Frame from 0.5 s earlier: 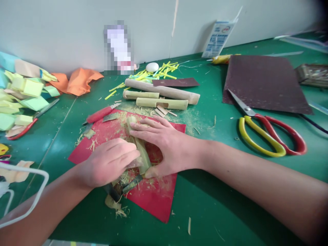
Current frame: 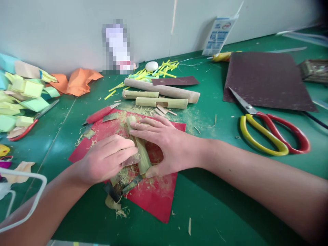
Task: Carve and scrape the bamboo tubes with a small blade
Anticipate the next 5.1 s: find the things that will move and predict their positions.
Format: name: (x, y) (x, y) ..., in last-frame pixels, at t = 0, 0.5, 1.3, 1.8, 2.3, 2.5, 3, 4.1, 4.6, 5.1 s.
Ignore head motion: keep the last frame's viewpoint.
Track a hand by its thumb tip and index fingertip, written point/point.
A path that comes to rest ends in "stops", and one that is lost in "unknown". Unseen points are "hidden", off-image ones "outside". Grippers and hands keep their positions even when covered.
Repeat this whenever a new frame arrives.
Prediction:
small metal blade: (131, 161) (132, 162) (134, 164) (134, 166) (135, 163) (134, 163) (135, 163) hidden (136, 156) (136, 155)
left hand: (132, 156)/(137, 152) (132, 157)/(138, 154) (129, 158)/(139, 157) (128, 160)/(140, 160) (129, 159)/(140, 156) (129, 160)/(140, 157) (130, 160)/(140, 158) (133, 165)/(142, 162) (132, 156)/(141, 152) (134, 157)/(143, 149)

